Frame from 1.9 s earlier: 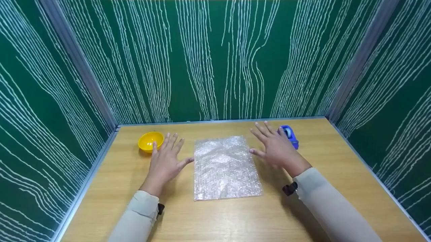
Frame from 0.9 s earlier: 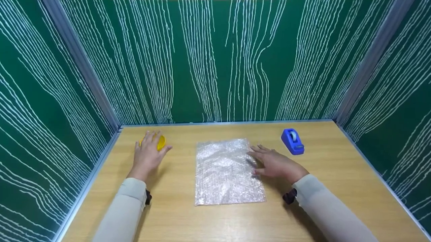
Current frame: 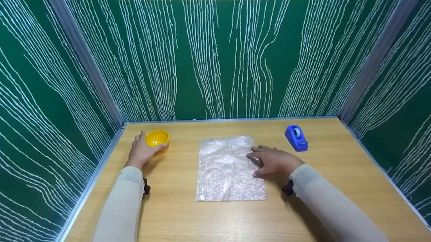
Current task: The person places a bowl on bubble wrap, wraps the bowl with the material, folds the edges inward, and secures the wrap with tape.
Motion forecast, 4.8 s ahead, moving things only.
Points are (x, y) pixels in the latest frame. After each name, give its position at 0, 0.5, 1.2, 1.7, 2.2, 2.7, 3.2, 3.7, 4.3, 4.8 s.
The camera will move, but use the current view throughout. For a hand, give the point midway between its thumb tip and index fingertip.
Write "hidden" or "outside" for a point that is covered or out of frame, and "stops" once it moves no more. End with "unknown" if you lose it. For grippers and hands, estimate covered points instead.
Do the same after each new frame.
yellow bowl: (157, 140) (158, 140) (157, 139) (159, 139) (177, 138) (208, 143) (223, 150) (229, 159) stops
left hand: (162, 135) (164, 138) (164, 139) (167, 139) (185, 138) (217, 143) (231, 150) (238, 158) stops

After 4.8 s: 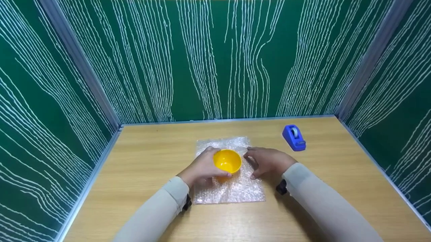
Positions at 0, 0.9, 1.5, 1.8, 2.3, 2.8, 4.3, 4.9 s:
left hand: (235, 161) (234, 161) (234, 161) (234, 162) (234, 162) (234, 163) (232, 157) (233, 150)
right hand: (255, 165) (257, 162) (267, 183) (267, 190) (268, 193) (268, 187) (246, 156) (237, 155)

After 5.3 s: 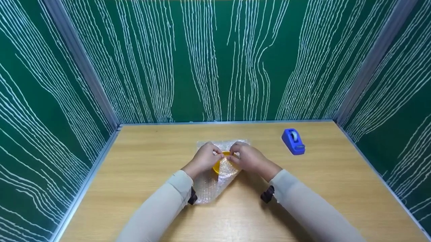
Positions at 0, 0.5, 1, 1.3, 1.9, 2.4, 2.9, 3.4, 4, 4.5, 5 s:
left hand: (231, 155) (231, 156) (230, 155) (230, 156) (230, 156) (231, 156) (230, 156) (230, 157) (228, 156) (229, 156) (203, 141)
right hand: (236, 157) (252, 143) (256, 142) (257, 145) (257, 147) (257, 145) (253, 137) (244, 143) (239, 162) (240, 169) (239, 170)

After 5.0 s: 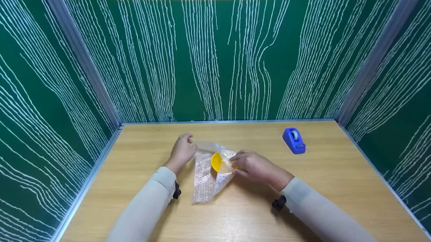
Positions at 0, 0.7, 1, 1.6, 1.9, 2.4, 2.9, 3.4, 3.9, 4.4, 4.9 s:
left hand: (204, 140) (203, 143) (204, 141) (221, 144) (232, 152) (240, 163) (242, 165) (229, 163) (216, 174) (211, 188) (210, 195)

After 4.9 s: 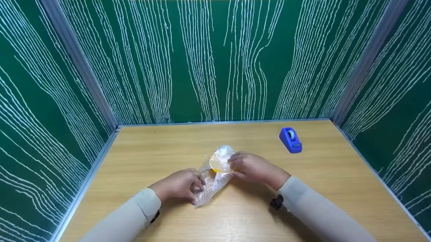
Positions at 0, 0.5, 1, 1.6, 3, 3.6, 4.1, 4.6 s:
bubble wrap sheet: (217, 173) (218, 172) (222, 167) (222, 165) (221, 164) (225, 163) (228, 162) (228, 162)
left hand: (209, 195) (211, 182) (221, 170) (225, 157) (218, 154) (234, 170) stops
right hand: (239, 170) (240, 170) (238, 170) (238, 170) (238, 169) (242, 164) (276, 130) (306, 128)

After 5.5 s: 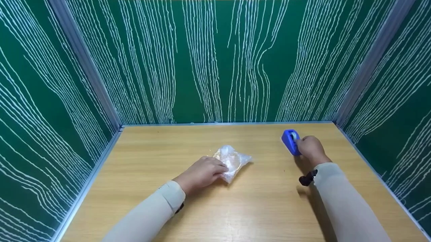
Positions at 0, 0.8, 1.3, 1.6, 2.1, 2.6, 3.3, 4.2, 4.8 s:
right hand: (309, 140) (312, 140) (312, 141) (313, 141) (315, 145) (316, 149) (315, 154) stops

